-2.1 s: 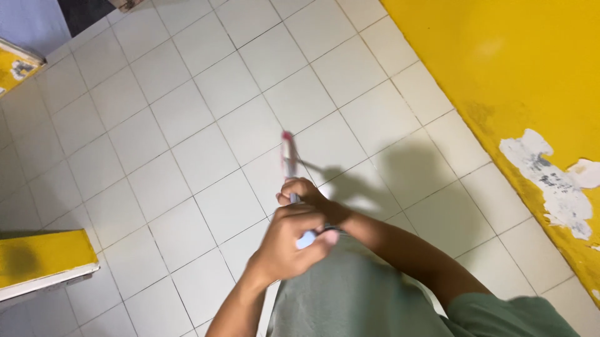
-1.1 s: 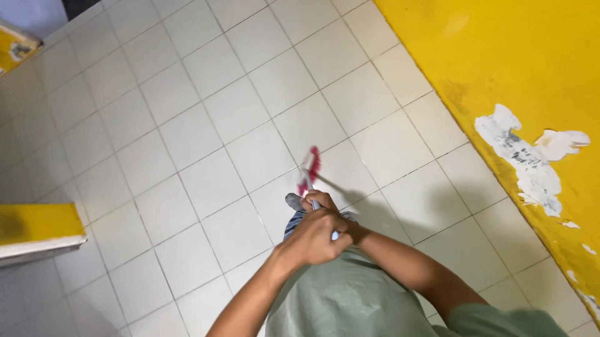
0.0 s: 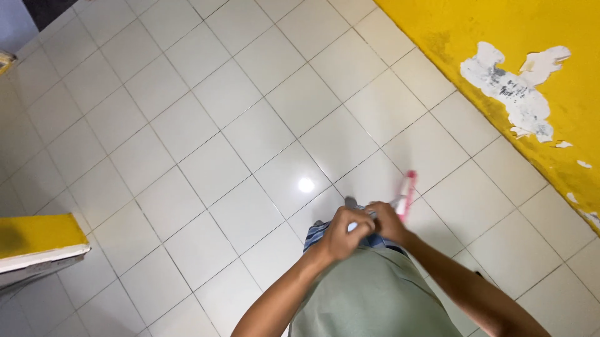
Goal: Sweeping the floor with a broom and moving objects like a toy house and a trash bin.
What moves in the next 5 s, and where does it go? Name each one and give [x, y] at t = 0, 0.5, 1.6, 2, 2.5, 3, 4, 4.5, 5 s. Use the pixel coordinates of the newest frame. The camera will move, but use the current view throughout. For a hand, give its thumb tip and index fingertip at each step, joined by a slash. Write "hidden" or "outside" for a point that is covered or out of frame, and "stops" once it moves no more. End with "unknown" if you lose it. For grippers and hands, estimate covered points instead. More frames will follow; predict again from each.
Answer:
pink-bristled broom with light blue handle: [397, 201] [302, 218] outside outside outside outside [520, 261] [414, 189] [282, 142]
left hand: [369, 226]/[370, 229] [384, 283]/[380, 280] outside outside outside outside [552, 330]/outside [419, 227]/[416, 230] [358, 187]/[352, 190]
right hand: [362, 223]/[365, 222] [307, 236]/[311, 228] outside outside outside outside [457, 267]/[462, 263] [373, 215]/[377, 214] [296, 172]/[300, 166]

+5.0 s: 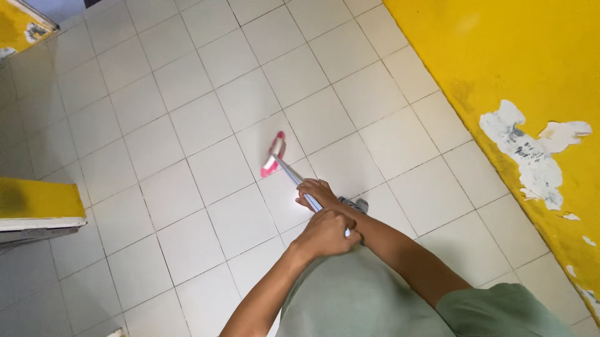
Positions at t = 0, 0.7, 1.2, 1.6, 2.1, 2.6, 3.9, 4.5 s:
pink-bristled broom with light blue handle: [289, 171] [430, 121] [338, 74] [303, 21] [381, 7] outside outside outside
left hand: [353, 236]/[347, 236] [373, 107]/[366, 122] [387, 88]/[377, 99] [374, 35]/[364, 42] outside outside outside outside
right hand: [297, 201]/[302, 195] [385, 142]/[385, 139] [324, 115]/[331, 115] [307, 71]/[311, 68] [350, 48]/[354, 48] [267, 21]/[268, 12] outside outside

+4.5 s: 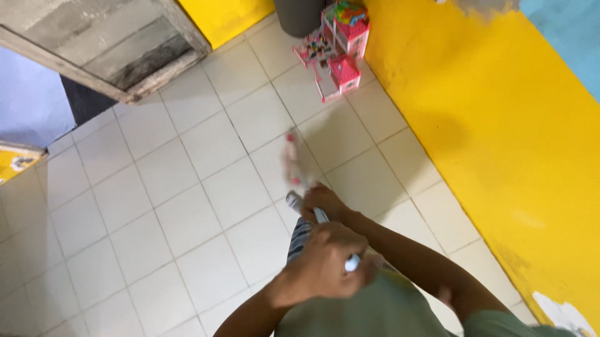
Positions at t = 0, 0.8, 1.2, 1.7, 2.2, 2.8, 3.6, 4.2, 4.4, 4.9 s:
pink-bristled broom with light blue handle: [300, 178] [251, 118] [212, 90] [262, 57] [231, 27] [204, 24] [180, 13] [200, 26] [174, 31] [83, 1]
left hand: [371, 258]/[346, 267] [235, 138]/[229, 153] [203, 87]/[200, 103] [189, 14]/[186, 33] outside/[161, 14] [134, 2]/[133, 20] outside [130, 8]/[126, 24] [126, 20]/[128, 38] outside
right hand: [307, 215]/[314, 215] [248, 166]/[248, 160] [221, 134]/[221, 131] [237, 85]/[243, 86] [218, 67]/[216, 64] [199, 71]/[197, 68] [183, 70]/[184, 65] [198, 69]/[200, 69] [179, 79]/[181, 76] [112, 37]/[112, 29]

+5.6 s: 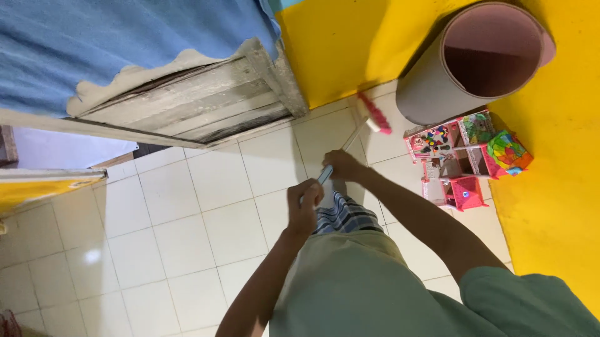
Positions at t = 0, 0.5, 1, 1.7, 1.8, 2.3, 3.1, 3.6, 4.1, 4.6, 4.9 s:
pink-bristled broom with light blue handle: [352, 139] [261, 165] [140, 208] [210, 219] [222, 218] [143, 254] outside outside outside outside outside
left hand: [314, 185]/[314, 202] [279, 202]/[283, 211] [180, 225]/[188, 226] [148, 245]/[148, 260] [166, 238]/[165, 257] [164, 310]/[172, 310] outside outside outside outside outside
right hand: [326, 176]/[330, 171] [266, 194]/[273, 194] [174, 218]/[172, 215] [213, 232]/[215, 229] [219, 225]/[223, 223] [170, 266]/[167, 258] [300, 332]/[304, 333] [188, 332]/[194, 332] outside outside outside

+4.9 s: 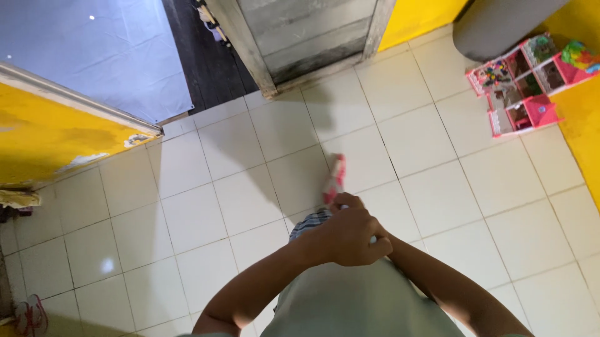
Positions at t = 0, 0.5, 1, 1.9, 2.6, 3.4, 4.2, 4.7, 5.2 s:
pink-bristled broom with light blue handle: [337, 186] [317, 174] [465, 242] [379, 235] [331, 266] outside outside outside outside
left hand: [384, 246]/[380, 249] [405, 256]/[382, 256] [420, 222]/[418, 238] [384, 291]/[376, 297] outside outside outside outside outside
right hand: [341, 213]/[342, 205] [326, 189]/[334, 194] [403, 233]/[402, 232] [355, 245]/[357, 242] [319, 266]/[322, 266] [360, 327]/[361, 321] outside outside [291, 336]/[297, 330]

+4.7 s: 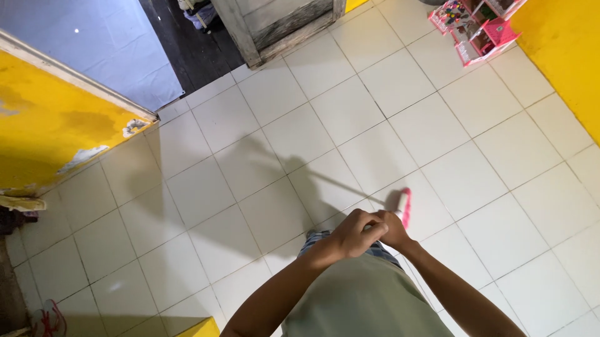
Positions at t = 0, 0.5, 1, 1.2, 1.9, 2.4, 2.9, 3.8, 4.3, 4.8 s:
pink-bristled broom with light blue handle: [399, 212] [304, 175] [325, 96] [365, 47] [281, 3] outside outside [119, 5] [76, 68] [64, 25]
left hand: [383, 227]/[367, 238] [353, 230]/[343, 238] [372, 124]/[344, 135] [356, 28]/[357, 40] [259, 12]/[261, 22] outside outside [133, 21]/[127, 28] [21, 43]/[26, 57] [20, 38]/[27, 48]
right hand: [369, 229]/[371, 229] [307, 194]/[312, 189] [319, 138]/[327, 137] [335, 94]/[344, 93] [273, 42]/[277, 41] [198, 28]/[200, 28] [180, 21]/[186, 23] [143, 47]/[149, 44] [114, 109]/[114, 108] [113, 78]/[114, 76]

